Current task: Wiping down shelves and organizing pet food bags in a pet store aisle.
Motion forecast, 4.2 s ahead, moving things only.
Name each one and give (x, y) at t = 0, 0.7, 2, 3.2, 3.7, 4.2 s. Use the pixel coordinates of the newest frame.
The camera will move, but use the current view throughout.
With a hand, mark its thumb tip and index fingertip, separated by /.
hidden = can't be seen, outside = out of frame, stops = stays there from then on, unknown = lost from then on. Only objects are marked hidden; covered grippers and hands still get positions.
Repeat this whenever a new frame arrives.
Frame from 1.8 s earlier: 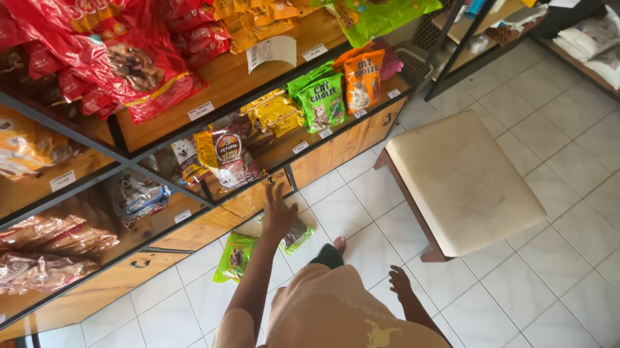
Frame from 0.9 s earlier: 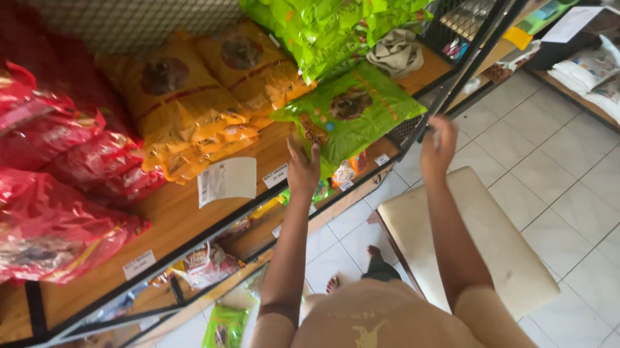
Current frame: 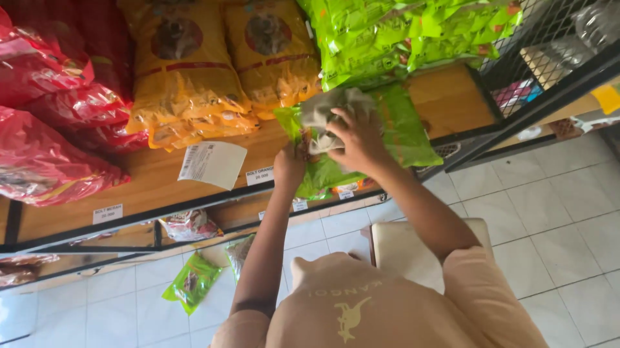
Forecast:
green Bolt pet food bag: (363, 137) (347, 135) (357, 133) (359, 144) (348, 145) (394, 139)
beige cleaning cloth: (334, 114) (398, 92) (453, 98) (339, 166) (403, 192) (385, 219)
left hand: (301, 145)/(298, 149) (297, 142)/(297, 145) (298, 148)/(292, 148) (299, 153)/(299, 149) (297, 145)/(297, 145) (379, 125)/(386, 114)
right hand: (332, 149)/(327, 128) (396, 105)/(408, 103) (459, 103)/(468, 99) (331, 201)/(333, 189) (402, 190)/(413, 181) (402, 195)/(391, 197)

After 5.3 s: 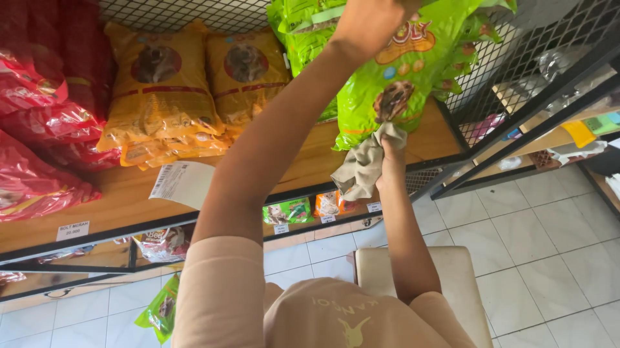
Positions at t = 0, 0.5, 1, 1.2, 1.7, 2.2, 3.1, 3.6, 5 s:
green Bolt pet food bag: (402, 70) (399, 59) (404, 57) (408, 52) (321, 108) stops
beige cleaning cloth: (366, 164) (358, 156) (361, 155) (362, 152) (378, 142) (387, 135) (268, 153) (137, 163) (225, 167)
white printed paper slip: (182, 184) (182, 184) (182, 184) (182, 184) (182, 184) (204, 165) (138, 269) (115, 292) (76, 140)
right hand: (380, 128)/(391, 125) (365, 120)/(385, 124) (375, 126)/(402, 108) (376, 125)/(407, 106) (392, 122)/(418, 106) (394, 119)/(421, 105) (253, 170)/(251, 160) (144, 173)/(139, 165) (231, 182)/(232, 175)

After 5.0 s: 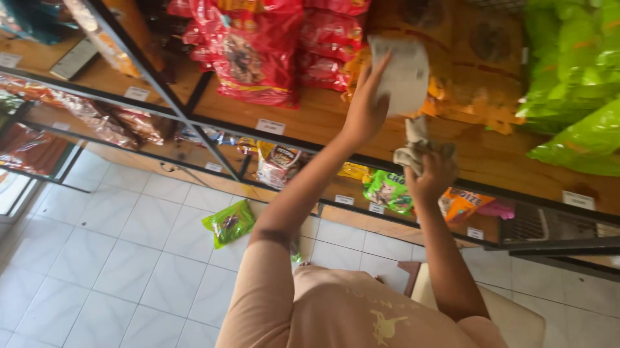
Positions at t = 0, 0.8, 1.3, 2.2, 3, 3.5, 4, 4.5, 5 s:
beige cleaning cloth: (418, 150) (424, 152) (361, 124) (247, 121) (241, 125) (146, 190) (144, 127) (135, 122) (123, 115)
white printed paper slip: (400, 75) (440, 51) (440, 51) hidden hidden hidden hidden hidden hidden
left hand: (379, 101)/(390, 55) (422, 129)/(420, 114) (318, 137)/(300, 118) (252, 158)/(215, 134) outside (142, 243)/(134, 228) (32, 147)/(28, 133) (16, 37)/(31, 20) (7, 31)/(38, 22)
right hand: (414, 165)/(421, 160) (405, 163)/(414, 156) (342, 130)/(346, 121) (242, 131)/(235, 123) (239, 126)/(233, 118) (152, 183)/(145, 174) (147, 118)/(154, 83) (142, 116)/(154, 89) (131, 112)/(142, 87)

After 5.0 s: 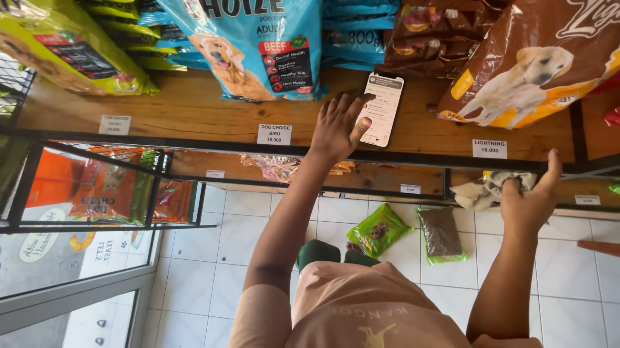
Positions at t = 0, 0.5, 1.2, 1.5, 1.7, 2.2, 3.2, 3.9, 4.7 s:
left hand: (369, 122)/(371, 97) (367, 122)/(368, 100) (362, 121)/(366, 97) (361, 123)/(363, 105) stops

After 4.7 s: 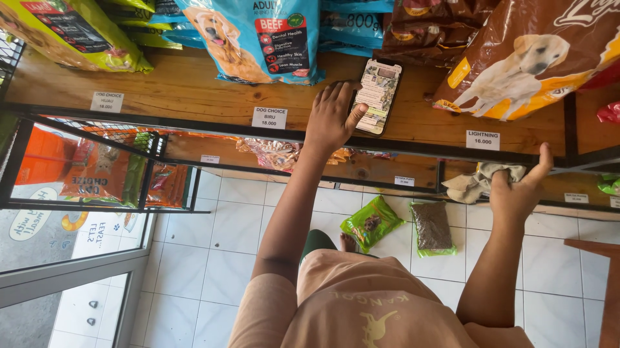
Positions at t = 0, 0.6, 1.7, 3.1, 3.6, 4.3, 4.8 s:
beige cleaning cloth: (480, 182) (482, 182) (485, 191) (542, 135) (550, 131) (549, 130) (544, 136)
left hand: (366, 107)/(360, 90) (362, 104)/(360, 91) (367, 107)/(359, 89) (395, 127)/(359, 88) (393, 138)/(348, 89) (407, 140)/(361, 91) (382, 137)/(350, 77)
right hand: (507, 176)/(546, 145) (509, 176)/(546, 146) (514, 184)/(537, 149) (551, 110)/(561, 88) (549, 123)/(570, 105) (558, 125)/(557, 111) (445, 150)/(449, 134)

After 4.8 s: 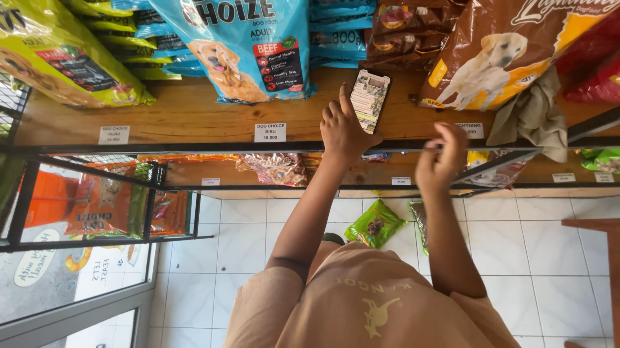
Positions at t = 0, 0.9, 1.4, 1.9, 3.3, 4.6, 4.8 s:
black smartphone: (368, 101) (358, 98) (356, 98) (352, 102) stops
left hand: (376, 138)/(340, 86) (344, 138)/(339, 93) (342, 139)/(344, 99) (335, 123)/(339, 103) (333, 145)/(338, 109) (342, 152)/(340, 109) (340, 151)/(337, 110)
right hand: (436, 142)/(437, 126) (374, 118)/(375, 93) (367, 126)/(368, 98) (364, 133)/(365, 102) (350, 145)/(358, 102) (356, 128)/(363, 106) (355, 128)/(361, 108)

